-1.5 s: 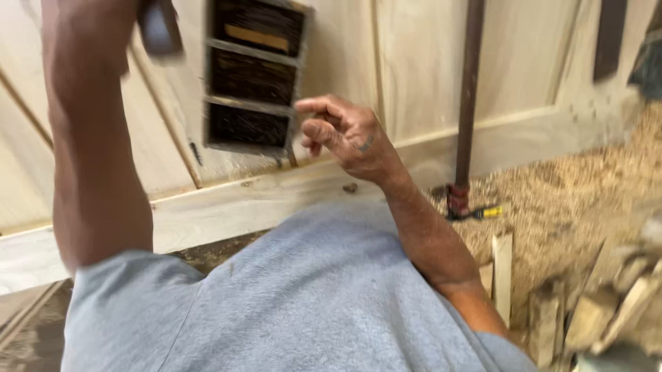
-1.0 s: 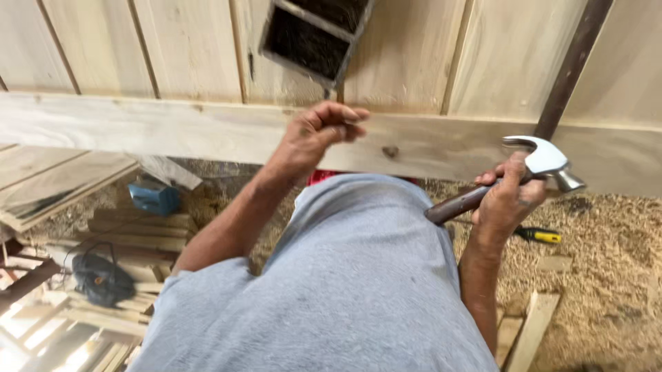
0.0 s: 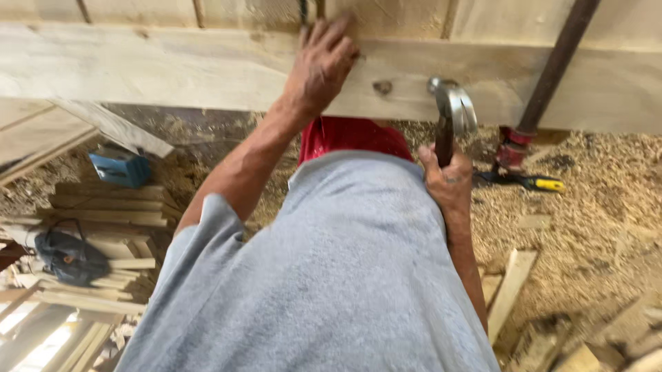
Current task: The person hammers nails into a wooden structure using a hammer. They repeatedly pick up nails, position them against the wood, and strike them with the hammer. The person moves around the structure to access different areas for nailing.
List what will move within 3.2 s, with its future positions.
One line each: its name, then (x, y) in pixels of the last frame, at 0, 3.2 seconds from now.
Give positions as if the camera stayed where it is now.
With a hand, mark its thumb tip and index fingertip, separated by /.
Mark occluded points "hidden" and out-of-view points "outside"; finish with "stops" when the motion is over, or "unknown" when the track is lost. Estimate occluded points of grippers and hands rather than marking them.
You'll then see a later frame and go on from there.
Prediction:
claw hammer with brown handle: (449, 120) (420, 91)
right hand: (422, 148)/(428, 154) (391, 133)/(391, 126)

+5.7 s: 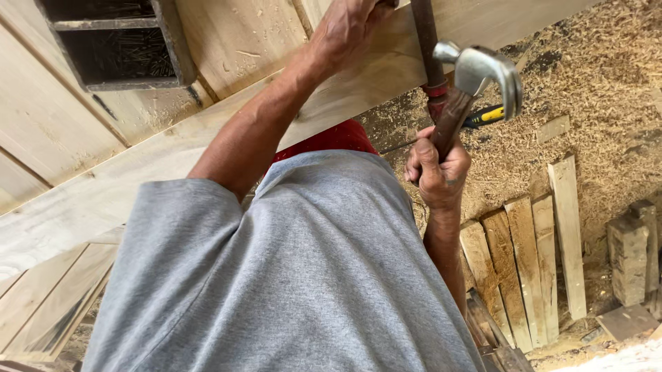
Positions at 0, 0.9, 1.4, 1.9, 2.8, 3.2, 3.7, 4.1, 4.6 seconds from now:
claw hammer with brown handle: (463, 98) (482, 72) (449, 38) (493, 74) (613, 229) (394, 106) (577, 30) outside outside
small metal nails: hidden hidden hidden (312, 64) (270, 45) outside hidden hidden hidden
left hand: (382, 5)/(386, 2) (397, 15)/(397, 16) (384, 7)/outside (307, 60)/(314, 38) (276, 54)/(277, 46) outside unknown
right hand: (422, 143)/(417, 138) (427, 115)/(414, 109) (425, 97)/(408, 102) (434, 124)/(415, 130) (510, 178)/(470, 152) (399, 141)/(392, 158) (533, 82)/(551, 63) (576, 60)/(625, 23) (556, 55)/(601, 17)

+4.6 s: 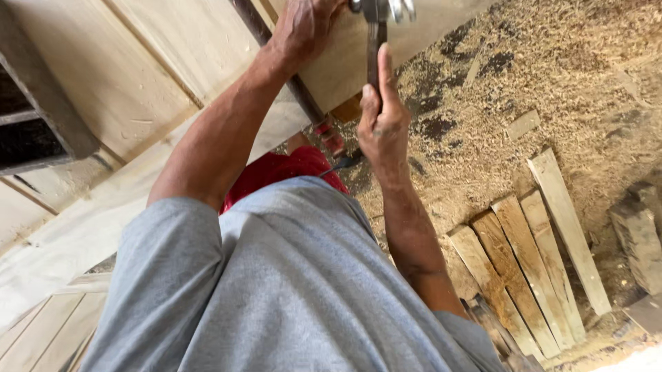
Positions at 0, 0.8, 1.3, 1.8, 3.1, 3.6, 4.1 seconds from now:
claw hammer with brown handle: (376, 36) (529, 177) (510, 115) (477, 65) (329, 46) (295, 35) (303, 22)
left hand: (340, 12)/(342, 3) outside (4, 99)/outside (19, 105)/(5, 87) outside (21, 142)/(8, 125) (48, 148)/(44, 143)
right hand: (382, 88)/(399, 53) (449, 134)/(504, 132) (447, 134)/(518, 93) (392, 97)/(404, 80) (325, 88)/(341, 87) (300, 76)/(315, 85) (305, 67)/(318, 76)

